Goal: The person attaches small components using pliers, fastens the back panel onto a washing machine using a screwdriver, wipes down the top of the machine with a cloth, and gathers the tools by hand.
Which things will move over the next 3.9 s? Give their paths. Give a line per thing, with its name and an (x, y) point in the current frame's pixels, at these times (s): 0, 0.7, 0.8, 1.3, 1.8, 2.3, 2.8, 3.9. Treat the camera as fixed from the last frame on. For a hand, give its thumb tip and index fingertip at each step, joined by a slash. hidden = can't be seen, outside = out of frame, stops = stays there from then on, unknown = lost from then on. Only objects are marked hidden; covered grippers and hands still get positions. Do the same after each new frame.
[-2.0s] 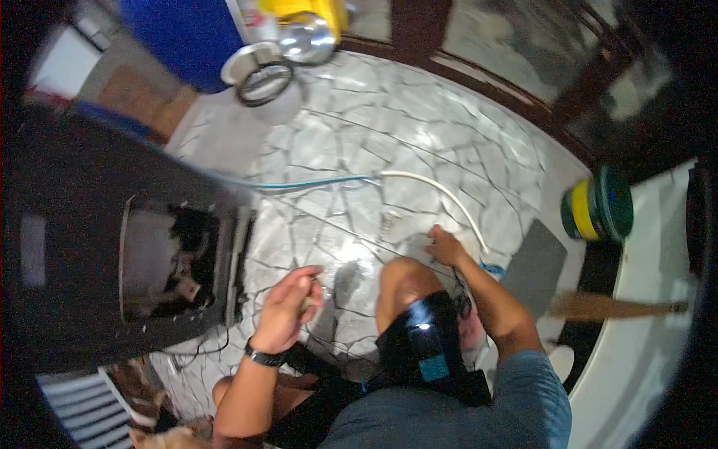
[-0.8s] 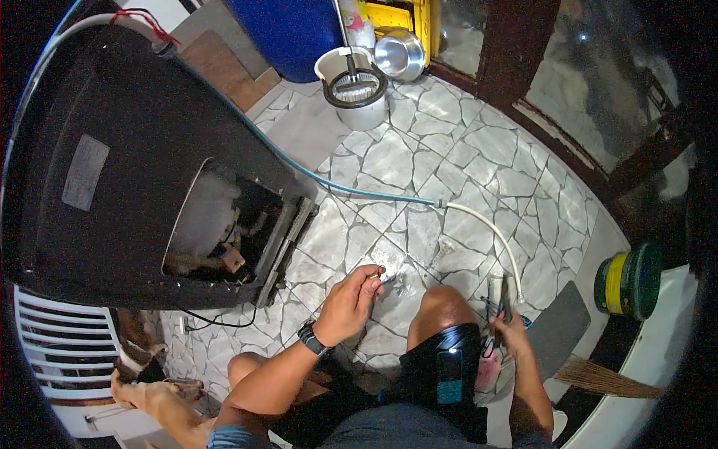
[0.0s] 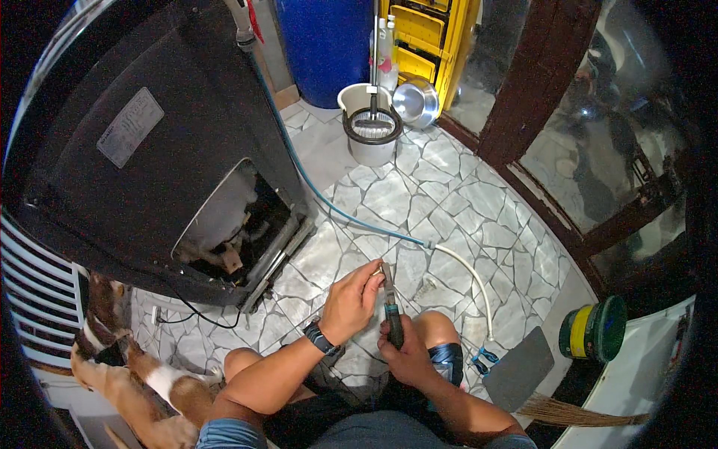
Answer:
dark-handled pliers: (392, 309) (402, 308) (406, 310) (413, 311) (407, 311) (400, 312) (407, 320) (414, 332)
small metal spring with tan plug: (378, 271) (375, 276) (376, 279) (378, 280) (380, 279) (379, 279) (375, 295) hidden
left hand: (380, 279)/(378, 264) (373, 280)/(369, 273) (373, 283)/(370, 276) (379, 288)/(376, 280) (382, 286)/(379, 276) (380, 286)/(378, 276) (379, 300)/(373, 292) (374, 316)/(373, 305)
right hand: (382, 341)/(387, 329) (409, 342)/(414, 315) (414, 345)/(418, 316) (426, 345)/(424, 323) (414, 343)/(415, 322) (399, 343)/(403, 311) (420, 347)/(414, 317) (437, 354)/(419, 322)

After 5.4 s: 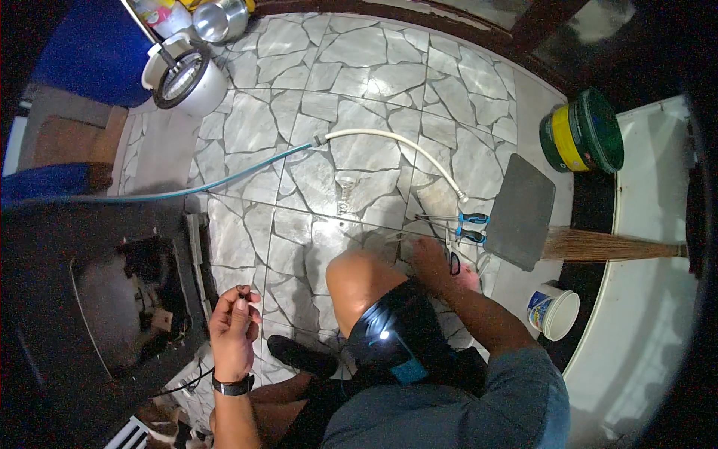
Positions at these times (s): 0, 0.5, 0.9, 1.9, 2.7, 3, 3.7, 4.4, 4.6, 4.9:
small metal spring with tan plug: (243, 297) (233, 305) (224, 309) (226, 327) (224, 325) (227, 331) (227, 340) (258, 331) (264, 340) (268, 331)
white plastic valve sleeve: (398, 237) (321, 231) (239, 308) (235, 320) (237, 323) (239, 329) (241, 331) (278, 322) (286, 328) (283, 323)
left hand: (243, 301)/(248, 292) (243, 304)/(233, 285) (236, 314)/(225, 295) (232, 327)/(219, 320) (229, 338)/(221, 331) (235, 344)/(225, 337) (235, 346)/(224, 341) (264, 345)/(258, 337) (269, 347)/(263, 340) (284, 335)/(281, 326)
right hand: (416, 264)/(415, 250) (325, 244)/(317, 226) (257, 316)/(244, 291) (250, 327)/(230, 301) (257, 327)/(230, 309) (257, 334)/(231, 323) (266, 343)/(245, 327) (289, 327)/(270, 316) (303, 333)/(282, 324) (297, 327)/(274, 321)

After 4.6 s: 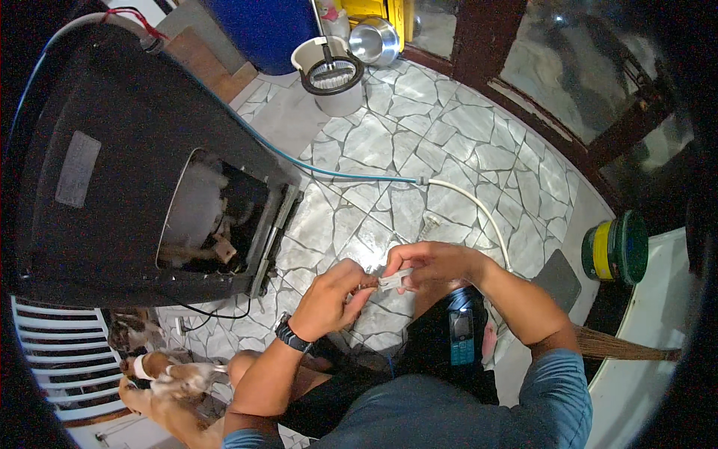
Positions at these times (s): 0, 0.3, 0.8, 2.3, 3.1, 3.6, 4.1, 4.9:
small metal spring with tan plug: (369, 284) (362, 285) (371, 284) (371, 261) (370, 260) (368, 276) (375, 280) (384, 269)
white plastic valve sleeve: (394, 280) (394, 273) (400, 273) (393, 262) (391, 257) (389, 260) stops
left hand: (369, 291)/(369, 283) (376, 291)/(373, 286) (372, 291)/(371, 282) (368, 257)/(370, 255) (364, 253)/(371, 252) (364, 260)/(377, 259) (370, 261)/(384, 259) (388, 271)/(389, 260)
right hand: (407, 286)/(391, 276) (402, 281)/(384, 273) (404, 286)/(391, 281) (388, 253)/(387, 260) (389, 257)/(383, 260) (392, 262)/(385, 262) (399, 262)/(390, 260) (404, 256)/(404, 260)

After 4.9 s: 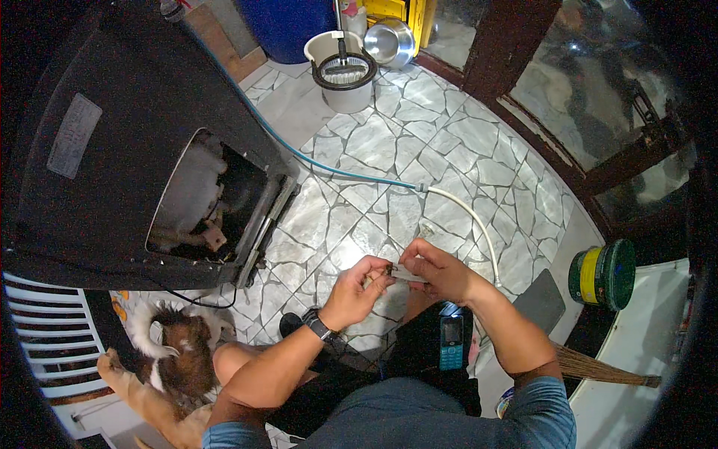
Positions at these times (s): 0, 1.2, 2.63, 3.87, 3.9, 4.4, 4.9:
small metal spring with tan plug: (384, 273) (376, 255) (373, 257) (388, 242) stops
white plastic valve sleeve: (407, 274) (403, 263) (418, 235) (405, 248) stops
left hand: (388, 275)/(389, 264) (361, 251)/(365, 242) (385, 259)/(375, 257) (410, 312)/(408, 301) (404, 314)/(403, 300) (370, 312)/(372, 299) (357, 306)/(356, 296)
right hand: (406, 262)/(404, 265) (406, 263)/(401, 256) (414, 243)/(422, 232) (473, 326)/(478, 325) (476, 325)/(482, 323) (506, 338)/(509, 344) (507, 344)/(505, 344)

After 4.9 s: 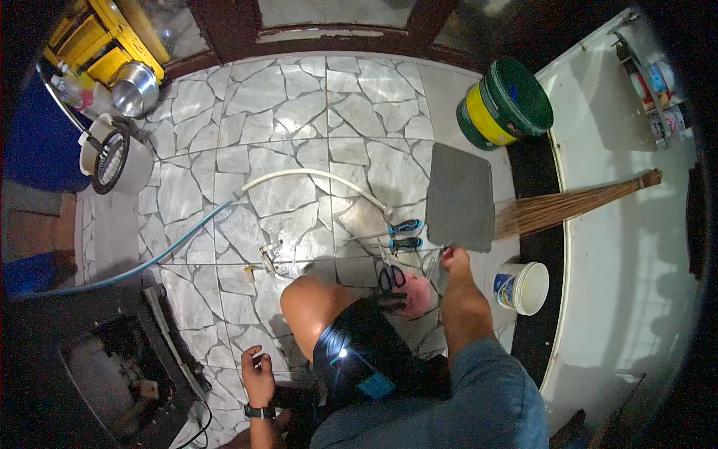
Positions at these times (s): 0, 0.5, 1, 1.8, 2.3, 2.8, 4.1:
gray washing machine back panel: (460, 198) (483, 194) (225, 206) (140, 364) (122, 386) (118, 388) (134, 380)
left hand: (267, 358)/(260, 350) (245, 322)/(244, 316) (184, 262)/(197, 247) (168, 399)/(164, 393) (158, 414)/(159, 416) (159, 420)/(158, 420) (174, 415)/(169, 417)
right hand: (457, 244)/(455, 246) (506, 201)/(507, 208) (334, 264)/(320, 249) (141, 309)/(135, 292) (108, 323)/(103, 310) (104, 327)/(99, 304) (115, 307)/(105, 300)

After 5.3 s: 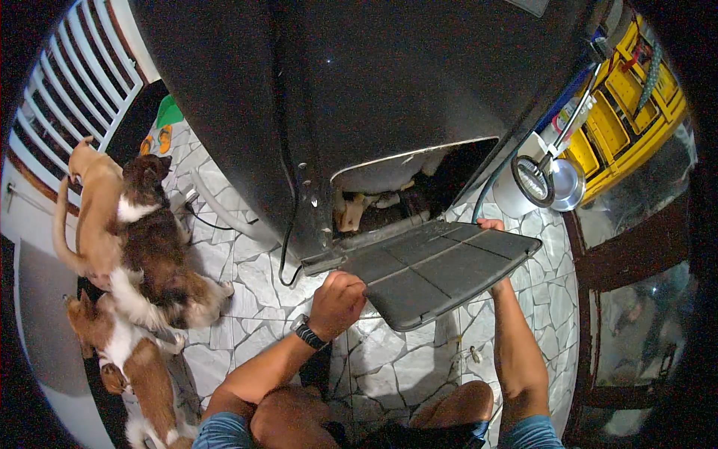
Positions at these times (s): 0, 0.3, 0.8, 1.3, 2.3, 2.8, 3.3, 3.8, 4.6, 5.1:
gray washing machine back panel: (432, 268) (404, 229) (409, 197) (405, 193) (397, 187) (397, 187) (392, 186) (386, 187) (395, 192) (399, 191)
left hand: (361, 292)/(361, 287) (336, 260)/(336, 253) (341, 235)/(335, 241) (338, 229)/(333, 249) (332, 224)/(322, 229) (331, 240)/(321, 234) (328, 237)/(317, 237) (325, 250)/(316, 243) (335, 248)/(326, 250) (321, 248)/(312, 256)
right hand: (480, 233)/(483, 228) (459, 216)/(466, 201) (473, 177)/(464, 189) (472, 176)/(461, 192) (461, 172)/(457, 187) (453, 196)/(461, 193) (454, 193)/(459, 196) (441, 213)/(443, 214) (439, 219)/(445, 220) (331, 256)/(339, 266)

